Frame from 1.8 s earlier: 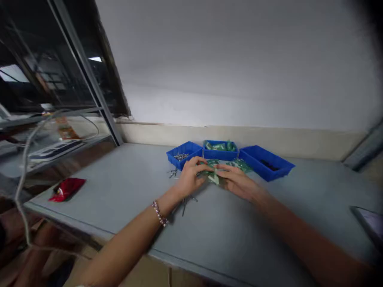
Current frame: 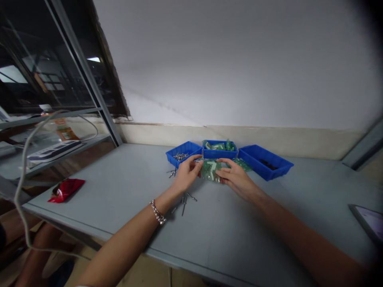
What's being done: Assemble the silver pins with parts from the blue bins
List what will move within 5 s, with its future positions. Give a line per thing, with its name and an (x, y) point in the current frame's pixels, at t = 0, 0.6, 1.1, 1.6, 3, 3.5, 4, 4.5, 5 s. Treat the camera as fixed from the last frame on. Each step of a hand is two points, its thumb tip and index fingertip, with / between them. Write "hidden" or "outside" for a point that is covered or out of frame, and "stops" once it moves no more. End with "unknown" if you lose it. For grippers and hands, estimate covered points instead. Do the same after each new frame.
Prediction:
green plastic parts bag: (211, 171) (210, 170) (214, 163) (225, 141) stops
green plastic parts bag: hidden hidden hidden (209, 163) (215, 175) (217, 179) (215, 174) (215, 174) (212, 171)
left hand: (203, 163)/(203, 157) (209, 171)/(205, 172) (203, 163)/(202, 162) (197, 161)/(198, 158) (214, 180)/(207, 183) (214, 182)/(208, 184) (213, 177)/(205, 181) (213, 178)/(205, 181) (203, 161)/(205, 169)
right hand: (216, 171)/(217, 162) (214, 172)/(211, 168) (221, 161)/(220, 159) (231, 144)/(228, 142) (217, 176)/(215, 175) (215, 180)/(214, 181) (214, 179)/(213, 180) stops

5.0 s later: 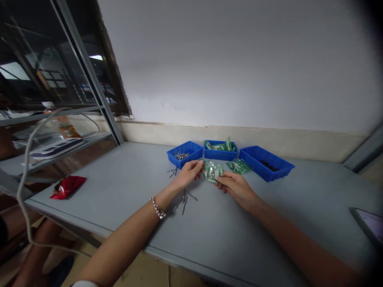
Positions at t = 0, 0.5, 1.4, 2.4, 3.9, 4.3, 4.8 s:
green plastic parts bag: (213, 171) (212, 169) (212, 176) (214, 172) (225, 142) stops
green plastic parts bag: (238, 166) (238, 166) (238, 166) (238, 166) (238, 166) (238, 166) (229, 163)
left hand: (204, 161)/(206, 168) (201, 159)/(201, 176) (213, 172)/(209, 180) (206, 162)/(203, 179) (201, 163)/(201, 164) (196, 158)/(197, 160) (197, 162)/(199, 162)
right hand: (217, 178)/(215, 180) (218, 176)/(216, 177) (223, 169)/(220, 167) (220, 174)/(219, 172) (228, 144)/(228, 144) (230, 145)/(233, 145) (234, 166)/(234, 158)

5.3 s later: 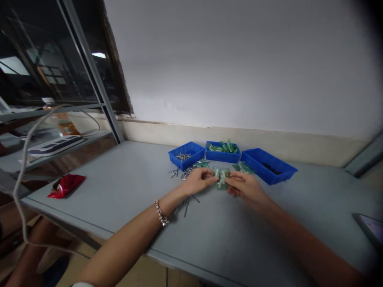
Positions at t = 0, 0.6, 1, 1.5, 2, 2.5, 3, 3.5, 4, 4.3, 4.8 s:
left hand: (218, 178)/(215, 182) (219, 184)/(212, 189) (218, 184)/(214, 188) (217, 181)/(214, 187) (209, 174)/(209, 180) (210, 166)/(209, 186) (218, 179)/(211, 185) (218, 178)/(214, 181) (213, 168)/(208, 180) (211, 167)/(207, 184) (216, 179)/(214, 183)
right hand: (224, 178)/(223, 176) (222, 185)/(221, 188) (222, 184)/(221, 185) (222, 184)/(221, 186) (223, 183)/(222, 184) (226, 180)/(224, 180) (226, 184)/(222, 171) (222, 183)/(221, 185) (223, 182)/(222, 183) (224, 181)/(222, 181) (226, 185)/(217, 178)

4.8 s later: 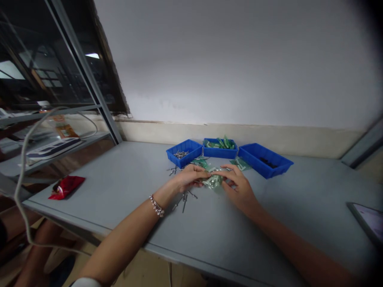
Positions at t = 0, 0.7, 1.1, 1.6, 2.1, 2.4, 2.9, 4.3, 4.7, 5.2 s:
green plastic parts bag: (214, 179) (216, 176) (215, 174) (229, 137) (222, 142) stops
silver pin: hidden hidden hidden (227, 168) (227, 168) (227, 168) (215, 168) (209, 167) (209, 167) (205, 165)
left hand: (213, 175)/(210, 179) (213, 170)/(212, 174) (205, 159)/(205, 167) (201, 162)/(202, 165) (196, 157)/(198, 160) (195, 156)/(197, 159) (204, 167)/(206, 170) stops
right hand: (223, 181)/(214, 174) (220, 177)/(217, 175) (220, 178)/(217, 175) (236, 137)/(235, 136) (225, 145)/(225, 144) (231, 161)/(230, 161) (220, 170)/(217, 171) (212, 169)/(212, 171) (214, 168)/(213, 171) (215, 166)/(215, 172)

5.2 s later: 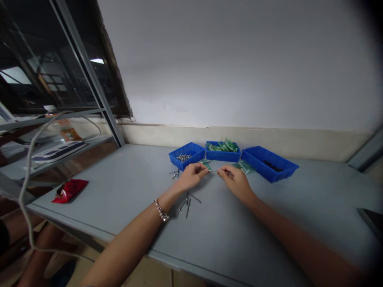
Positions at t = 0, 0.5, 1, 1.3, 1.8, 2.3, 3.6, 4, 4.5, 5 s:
left hand: (210, 170)/(209, 174) (187, 150)/(186, 151) (180, 152)/(177, 152) (190, 158)/(190, 160) (195, 178)/(194, 180) (208, 176)/(208, 176) (215, 169)/(213, 184) stops
right hand: (219, 170)/(219, 176) (330, 196)/(336, 190) (280, 187)/(277, 177) (228, 172)/(223, 172) (220, 184)/(215, 186) (221, 179)/(219, 184) (226, 176)/(226, 181) stops

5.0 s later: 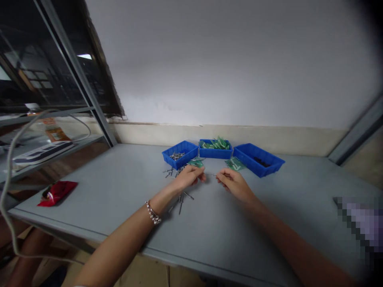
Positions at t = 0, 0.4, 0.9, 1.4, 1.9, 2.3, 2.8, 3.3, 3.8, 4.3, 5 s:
silver pin: (209, 174) (210, 175) (211, 175) (211, 174) (211, 175) (211, 174) (196, 158) hidden hidden hidden hidden
silver pin: (189, 195) (189, 195) (189, 195) (189, 195) (189, 195) (189, 195) (189, 195) (189, 195) (189, 195) (191, 194) (208, 178)
left hand: (207, 167)/(205, 181) (208, 169)/(205, 182) (210, 172)/(205, 182) (208, 170)/(204, 181) (208, 171)/(204, 181) (209, 172)/(206, 181) (192, 158)/(191, 164) (172, 150)/(172, 150) (184, 157)/(185, 157) (193, 161)/(194, 162) (206, 173)/(201, 185)
right hand: (216, 173)/(218, 179) (216, 175)/(218, 178) (218, 172)/(219, 181) (217, 174)/(219, 179) (218, 173)/(217, 178) (218, 173)/(220, 180) (219, 171)/(218, 173) (218, 174)/(217, 176) (215, 181)/(213, 184) (198, 194)/(198, 196) (213, 179)/(214, 181)

